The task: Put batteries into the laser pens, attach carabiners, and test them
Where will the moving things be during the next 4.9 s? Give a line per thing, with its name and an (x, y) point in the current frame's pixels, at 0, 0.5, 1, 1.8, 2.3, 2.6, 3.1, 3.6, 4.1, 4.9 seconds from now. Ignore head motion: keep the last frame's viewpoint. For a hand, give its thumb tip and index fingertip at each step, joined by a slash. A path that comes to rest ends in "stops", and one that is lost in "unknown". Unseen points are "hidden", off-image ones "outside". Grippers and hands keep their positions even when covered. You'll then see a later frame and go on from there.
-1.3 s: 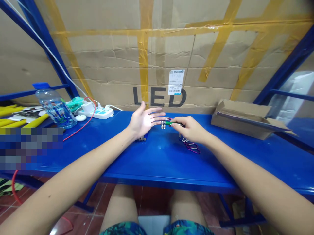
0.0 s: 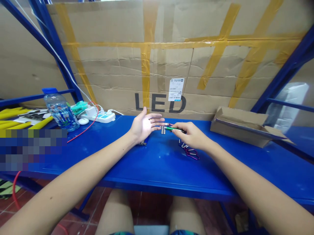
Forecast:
green laser pen with carabiner: (173, 129) (172, 129) (175, 129) (181, 124) (182, 125) (181, 124) (179, 120) (167, 118) (163, 121) (162, 122)
left hand: (146, 106)/(161, 116) (146, 106)/(162, 116) (147, 107)/(162, 118) (147, 107)/(162, 117) (147, 105)/(162, 117) (146, 105)/(161, 116) (147, 106)/(155, 115) (141, 110)/(144, 115) stops
right hand: (172, 130)/(171, 135) (172, 130)/(172, 135) (175, 131)/(176, 135) (180, 126)/(179, 130) (181, 124)/(181, 130) (180, 125)/(180, 129) (179, 120)/(178, 124) (167, 120)/(167, 120) (167, 121)/(164, 121) (164, 121)/(162, 122)

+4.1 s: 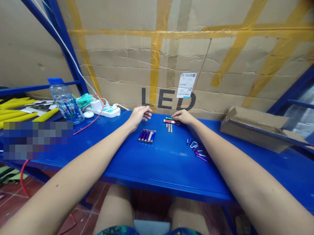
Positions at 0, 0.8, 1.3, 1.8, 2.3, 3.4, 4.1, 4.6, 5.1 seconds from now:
blue laser pen: (153, 136) (153, 136) (153, 136) (153, 136) (153, 136) (153, 136) (153, 138) (163, 136) (187, 126)
left hand: (148, 106)/(152, 111) (148, 107)/(152, 112) (149, 107)/(153, 112) (149, 107)/(153, 113) (149, 107)/(153, 113) (156, 123)/(157, 125) (156, 129)/(158, 131) (156, 129)/(157, 130) (165, 132)/(163, 135)
right hand: (173, 119)/(171, 118) (171, 119)/(169, 119) (173, 119)/(169, 119) (172, 118)/(170, 121) (172, 118)/(170, 120) (173, 117)/(170, 117) (159, 137)/(151, 139) (164, 142)/(165, 142) (191, 131)/(186, 128)

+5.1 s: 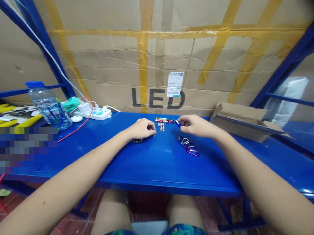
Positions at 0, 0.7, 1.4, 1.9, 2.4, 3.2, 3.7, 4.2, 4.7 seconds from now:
blue laser pen: (178, 124) (176, 124) (174, 126) (169, 129) (169, 132) stops
silver button battery: hidden hidden hidden (164, 136) (169, 129) (171, 130) (170, 129) hidden hidden
silver button battery: hidden hidden hidden hidden hidden (166, 139) (166, 140) (170, 129) (170, 129)
left hand: (156, 131)/(154, 134) (158, 129)/(163, 132) (160, 134)/(167, 137) (164, 136)/(164, 139) (166, 130)/(166, 130) (166, 136)/(165, 136) (166, 141)/(165, 142) (168, 129)/(168, 130) (168, 132)/(169, 134)
right hand: (181, 128)/(177, 125) (179, 128)/(178, 128) (175, 130)/(175, 129) (173, 133)/(169, 133) (172, 134)/(166, 135) (174, 133)/(168, 135) (175, 133)/(170, 136) (173, 134)/(171, 136) (172, 135)/(170, 136)

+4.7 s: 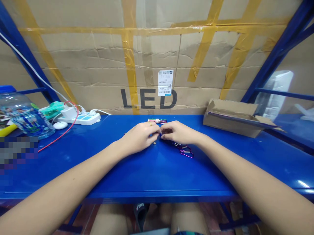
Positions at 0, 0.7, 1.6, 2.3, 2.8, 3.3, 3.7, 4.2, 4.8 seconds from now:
blue laser pen: (161, 134) (161, 133) (160, 135) (154, 129) (142, 115) (151, 127) (152, 127) (154, 128) (155, 126)
silver button battery: (155, 143) (155, 143) (159, 131) hidden hidden hidden hidden hidden hidden
left hand: (158, 134)/(160, 136) (155, 143)/(156, 145) (159, 133)/(160, 134) (153, 128)/(154, 127) (147, 116)/(147, 114) (156, 128)/(156, 126) (156, 127)/(155, 132) stops
right hand: (164, 137)/(162, 139) (164, 137)/(162, 139) (162, 139)/(162, 140) (154, 133)/(154, 135) (152, 134)/(151, 138) (159, 124)/(159, 125) (158, 126)/(160, 132) (159, 129)/(165, 135) (160, 127)/(165, 134)

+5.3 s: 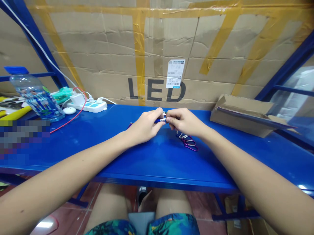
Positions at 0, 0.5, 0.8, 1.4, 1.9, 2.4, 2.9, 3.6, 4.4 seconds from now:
blue carabiner: (178, 133) (178, 133) (178, 133) (178, 133) (169, 133) (168, 125) (166, 120) (167, 118) (164, 123)
left hand: (164, 121)/(162, 122) (164, 122)/(163, 123) (164, 123)/(163, 123) (160, 116)/(160, 116) (160, 116)/(158, 116) (164, 123)/(162, 125) (164, 122)/(160, 124) (164, 122)/(163, 122) (160, 118)/(163, 115)
right hand: (167, 119)/(171, 126) (166, 121)/(171, 127) (166, 122)/(171, 126) (166, 116)/(174, 123) (175, 135)/(175, 137) (166, 124)/(169, 124) (168, 121)/(172, 121) (170, 121)/(173, 122) (165, 119)/(163, 123)

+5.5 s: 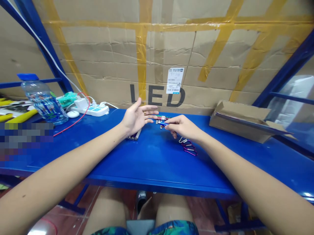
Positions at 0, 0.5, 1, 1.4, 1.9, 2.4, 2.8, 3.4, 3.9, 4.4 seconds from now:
right hand: (165, 127)/(166, 132) (165, 126)/(163, 131) (165, 126)/(162, 129) (165, 126)/(161, 129) (165, 128)/(161, 130) (164, 127)/(159, 128) (165, 126)/(159, 126) (166, 122)/(163, 125) (167, 121)/(165, 125) (167, 121)/(166, 125)

